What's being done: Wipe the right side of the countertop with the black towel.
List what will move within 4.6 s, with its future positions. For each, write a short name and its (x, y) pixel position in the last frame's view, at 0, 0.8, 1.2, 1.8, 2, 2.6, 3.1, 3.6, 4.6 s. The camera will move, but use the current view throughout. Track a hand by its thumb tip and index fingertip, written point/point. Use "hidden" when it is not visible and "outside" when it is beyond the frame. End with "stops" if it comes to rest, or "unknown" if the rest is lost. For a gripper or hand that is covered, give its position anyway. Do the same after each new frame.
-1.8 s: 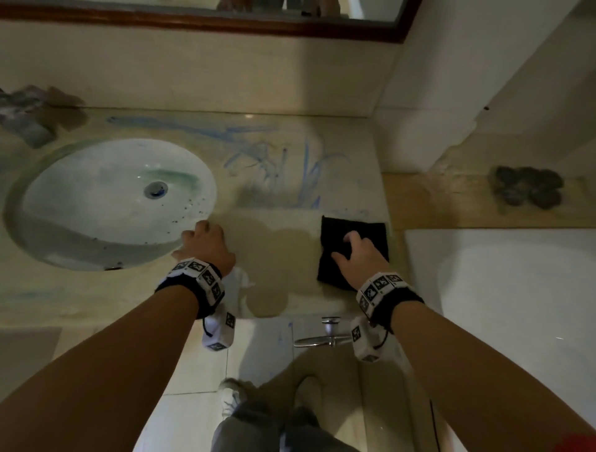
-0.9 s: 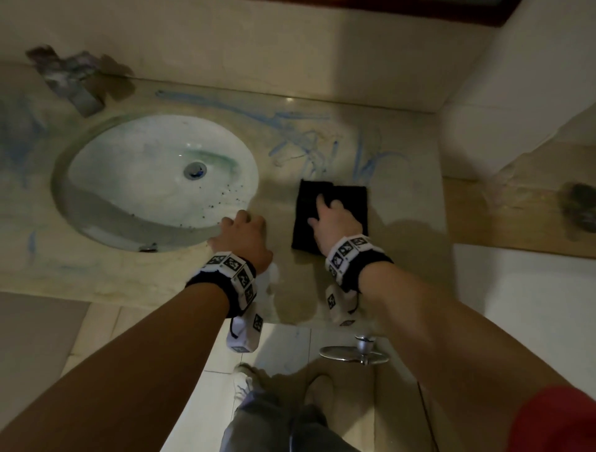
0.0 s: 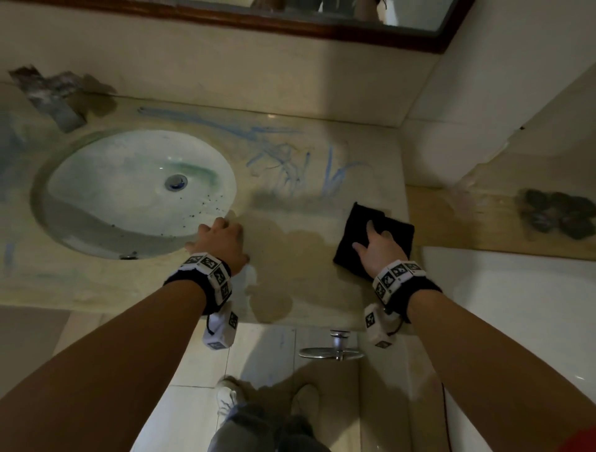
black towel: (374, 241) (266, 212) (327, 232) (306, 230) (269, 226) (258, 231) (356, 250) (369, 215) (285, 204)
left hand: (251, 258)/(240, 231) (233, 250)/(228, 230) (237, 253)/(230, 232) (237, 252)/(230, 229) (219, 246)/(219, 230) (213, 241)/(217, 233) (248, 228)/(250, 215) (254, 229)/(251, 207) (254, 227)/(245, 201)
right hand: (356, 240)/(371, 219) (246, 215)/(252, 192) (309, 233)/(318, 209) (288, 232)/(296, 209) (254, 229)/(259, 205) (240, 236)/(248, 212) (341, 244)/(355, 224) (353, 208)/(364, 191) (268, 204)/(270, 182)

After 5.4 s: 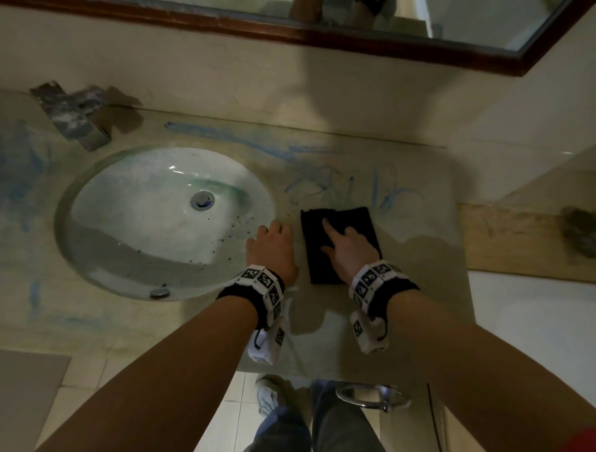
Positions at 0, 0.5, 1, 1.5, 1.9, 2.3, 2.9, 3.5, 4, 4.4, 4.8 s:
black towel: (340, 244) (340, 226) (316, 220) (309, 240) (391, 257) (434, 247) (432, 216) (340, 204) (336, 212) (407, 233) (425, 214)
left hand: (297, 266)/(288, 237) (297, 266)/(287, 241) (272, 261)/(272, 245) (274, 253)/(273, 243) (299, 251)/(300, 236) (302, 241)/(298, 224) (305, 245)/(297, 219) (306, 244)/(298, 220) (309, 240)/(293, 217) (309, 242)/(297, 214) (314, 237)/(295, 215)
right hand: (323, 244)/(325, 218) (321, 226)/(325, 201) (300, 218)/(302, 195) (294, 242)/(293, 217) (376, 247)/(379, 230) (417, 238)/(431, 222) (415, 207)/(427, 191) (320, 202)/(325, 181) (321, 212)/(321, 189) (389, 228)/(396, 206) (408, 205)/(419, 188)

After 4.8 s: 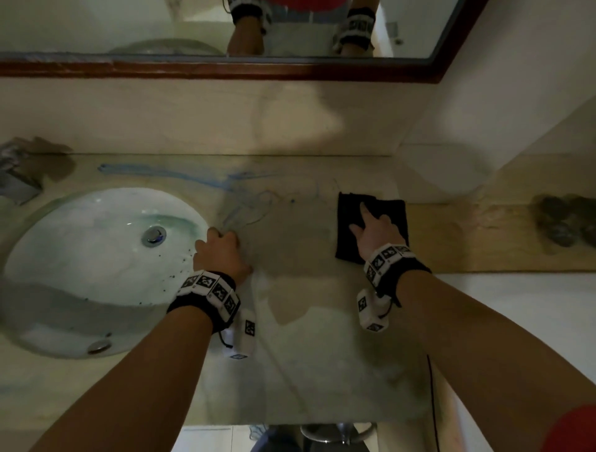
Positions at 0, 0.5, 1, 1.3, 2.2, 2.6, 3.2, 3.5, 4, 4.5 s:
black towel: (372, 229) (357, 193) (286, 209) (326, 200) (273, 205) (267, 211) (294, 214) (233, 228) (214, 239) (262, 249)
left hand: (253, 269)/(234, 248) (253, 270)/(233, 246) (254, 269)/(231, 246) (254, 268)/(232, 247) (252, 268)/(231, 247) (253, 267)/(230, 248) (208, 276)/(208, 262) (179, 286)/(179, 271) (176, 289)/(175, 274) (212, 289)/(214, 272)
right hand: (352, 223)/(363, 202) (336, 190)/(344, 170) (267, 213)/(263, 194) (307, 201)/(309, 180) (254, 207)/(260, 204) (254, 210)/(257, 205) (281, 215)/(284, 206) (223, 230)/(225, 223) (215, 230)/(216, 222) (257, 226)/(255, 216)

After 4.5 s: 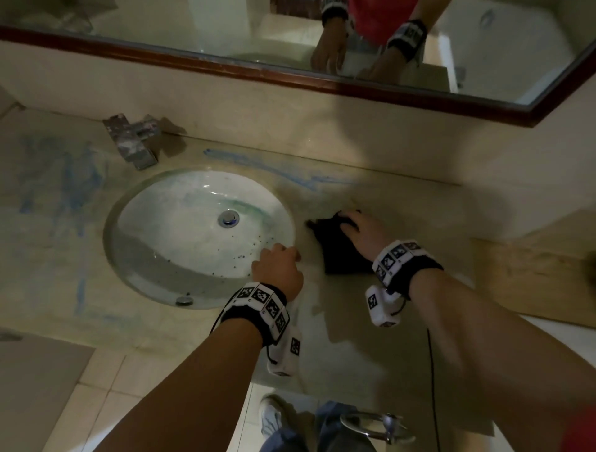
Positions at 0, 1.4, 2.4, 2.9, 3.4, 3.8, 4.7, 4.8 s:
black towel: (342, 244) (343, 237) (371, 216) (381, 208) (390, 199) (374, 193) (351, 205) (352, 206)
left hand: (298, 269)/(298, 256) (299, 269)/(294, 254) (305, 231)/(302, 216) (275, 199)/(277, 188) (260, 182)/(261, 175) (251, 185)/(262, 176) stops
right hand: (343, 223)/(339, 215) (326, 241)/(330, 219) (358, 215)/(368, 198) (368, 205)/(385, 190) (373, 196)/(391, 186) (358, 188)/(369, 181) (337, 203)/(349, 189) (337, 203)/(349, 189)

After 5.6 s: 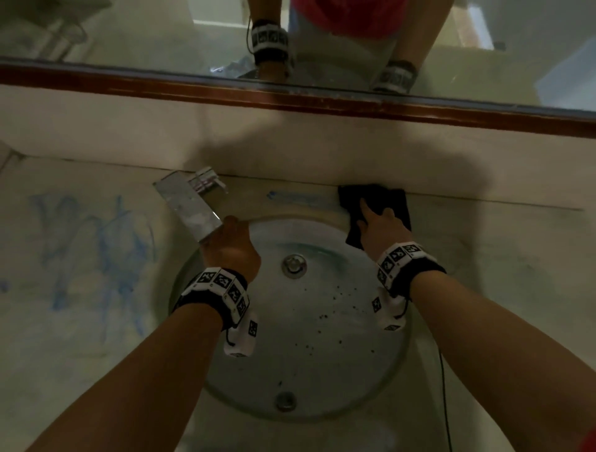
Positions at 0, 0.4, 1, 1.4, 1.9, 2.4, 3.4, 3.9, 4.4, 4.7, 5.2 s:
black towel: (375, 214) (342, 209) (366, 204) (324, 202) (293, 192) (282, 204) (294, 211) (252, 194) (266, 198) (325, 201) (329, 202)
left hand: (246, 248)/(242, 226) (247, 248)/(239, 223) (247, 249)/(239, 223) (247, 249)/(241, 224) (249, 247)/(240, 216) (250, 246)/(241, 218) (197, 260)/(198, 239) (175, 263)/(185, 239) (181, 263)/(185, 241) (197, 250)/(191, 234) (186, 249)/(188, 236)
right hand: (360, 219)/(362, 197) (333, 214)/(325, 196) (369, 201)/(371, 194) (318, 208)/(323, 187) (293, 189)/(291, 173) (279, 207)/(271, 195) (282, 211)/(285, 191) (235, 220)/(223, 191) (257, 221)/(245, 196) (316, 224)/(306, 194) (308, 216)/(308, 193)

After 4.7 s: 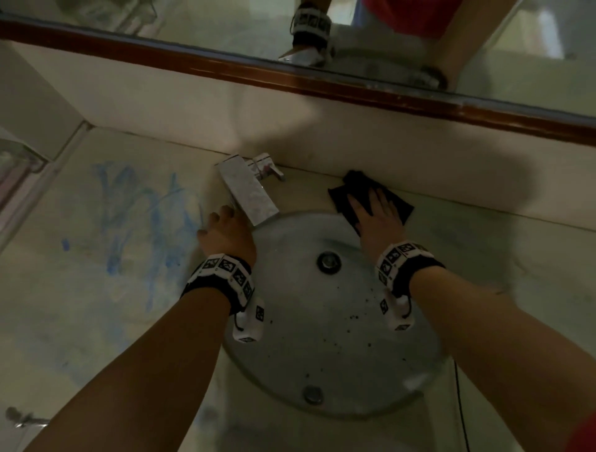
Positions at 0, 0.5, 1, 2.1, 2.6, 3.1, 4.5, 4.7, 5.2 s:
black towel: (371, 201) (375, 203) (299, 187) (404, 215) (328, 194) (363, 205) (507, 283) (478, 272) (489, 280)
left hand: (242, 234)/(237, 219) (232, 232)/(234, 220) (233, 234)/(239, 219) (235, 237)/(238, 221) (237, 237)/(238, 221) (282, 256)/(280, 223) (391, 239)/(392, 215) (402, 239)/(402, 214) (397, 234)/(398, 212)
right hand: (359, 224)/(352, 192) (352, 214)/(354, 191) (276, 212)/(269, 185) (373, 230)/(384, 204) (308, 217)/(307, 190) (344, 229)/(342, 200) (487, 284)/(503, 245) (487, 273)/(499, 235) (495, 278)/(487, 250)

